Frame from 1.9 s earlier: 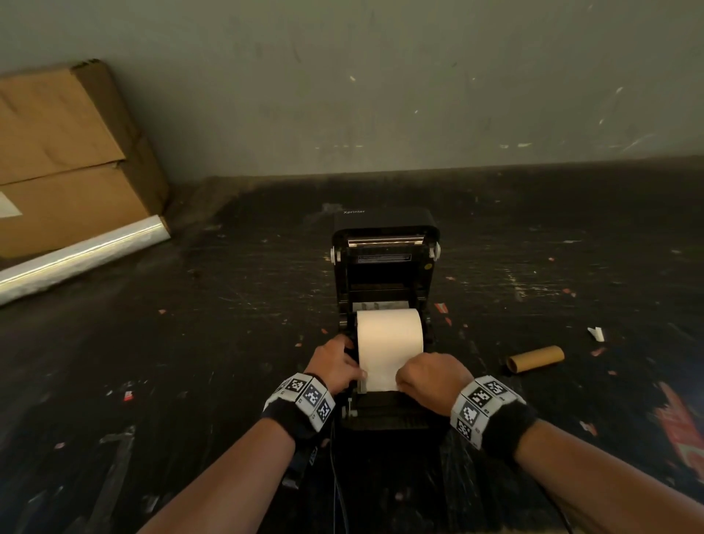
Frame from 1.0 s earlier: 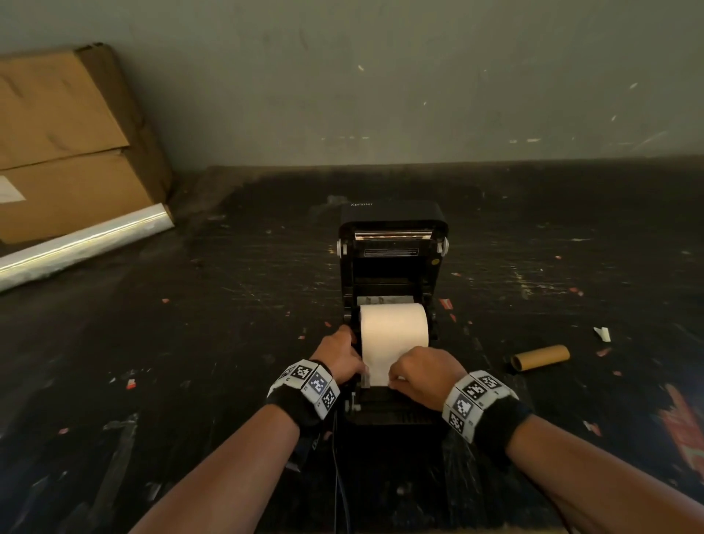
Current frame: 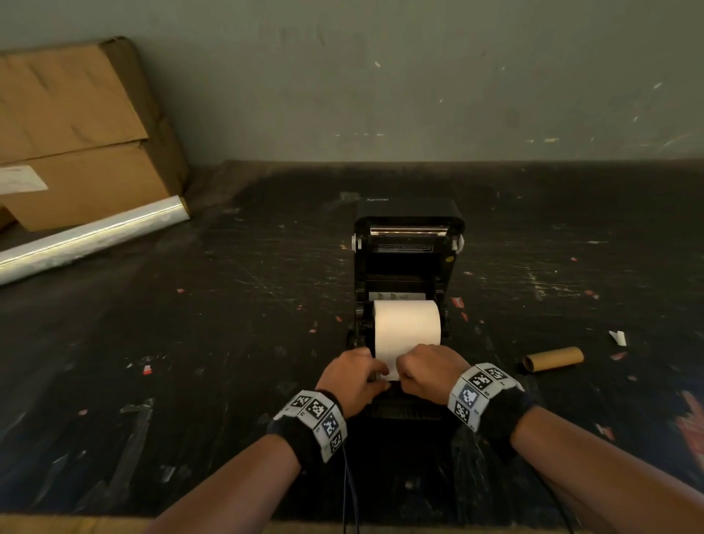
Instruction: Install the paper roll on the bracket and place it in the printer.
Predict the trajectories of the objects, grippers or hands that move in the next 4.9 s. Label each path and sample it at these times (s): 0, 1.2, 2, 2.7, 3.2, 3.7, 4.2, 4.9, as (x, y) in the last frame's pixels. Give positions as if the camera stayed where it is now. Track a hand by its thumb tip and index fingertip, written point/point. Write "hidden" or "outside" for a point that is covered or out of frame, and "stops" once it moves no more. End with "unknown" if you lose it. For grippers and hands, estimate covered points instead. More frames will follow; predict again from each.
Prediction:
left hand: (387, 381)/(387, 367) (391, 380)/(386, 382) (397, 377)/(388, 377) (386, 377)/(380, 374) (388, 387)/(381, 383) (403, 399)/(398, 384) (392, 393)/(388, 395) (390, 424)/(388, 423)
right hand: (401, 375)/(408, 373) (414, 378)/(421, 382) (427, 377)/(432, 384) (431, 377)/(437, 384) (435, 394)/(442, 394) (436, 406)/(442, 406) (435, 397)/(439, 397) (448, 430)/(448, 431)

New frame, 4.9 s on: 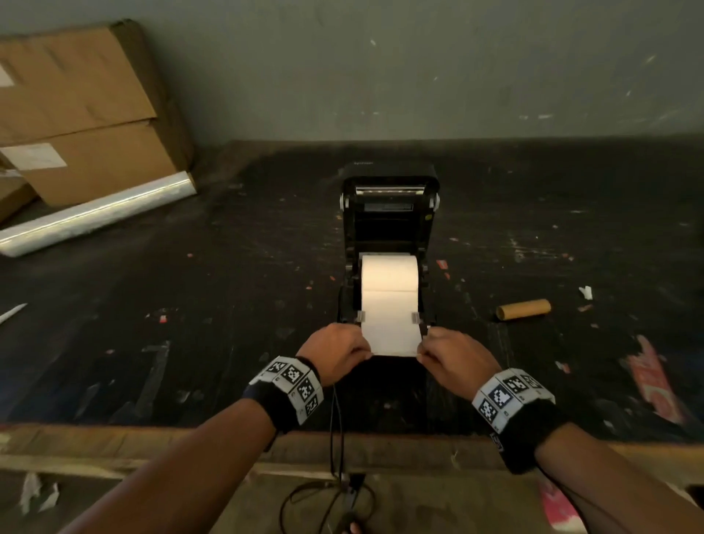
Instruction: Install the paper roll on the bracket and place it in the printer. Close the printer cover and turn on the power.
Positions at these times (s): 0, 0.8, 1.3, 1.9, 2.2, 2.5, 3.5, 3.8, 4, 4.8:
black hinged printer cover: (389, 204) (389, 204) (389, 204) (389, 204) (389, 204) (390, 201) (392, 270) (391, 279) (391, 282) (390, 284)
left hand: (370, 351)/(369, 353) (365, 371)/(367, 372) (366, 383)/(367, 383) (354, 241)/(348, 234) (350, 156)/(338, 161) (359, 163)/(353, 173) (365, 276)/(352, 277) (363, 289)/(352, 281) (362, 295)/(350, 284) (357, 299)/(344, 288)
right hand: (417, 354)/(419, 358) (424, 375)/(422, 377) (425, 385)/(419, 380) (440, 264)/(440, 252) (441, 167)/(450, 165) (425, 164)/(432, 167) (422, 302)/(438, 276) (417, 314)/(441, 284) (416, 315)/(440, 286) (421, 317)/(445, 294)

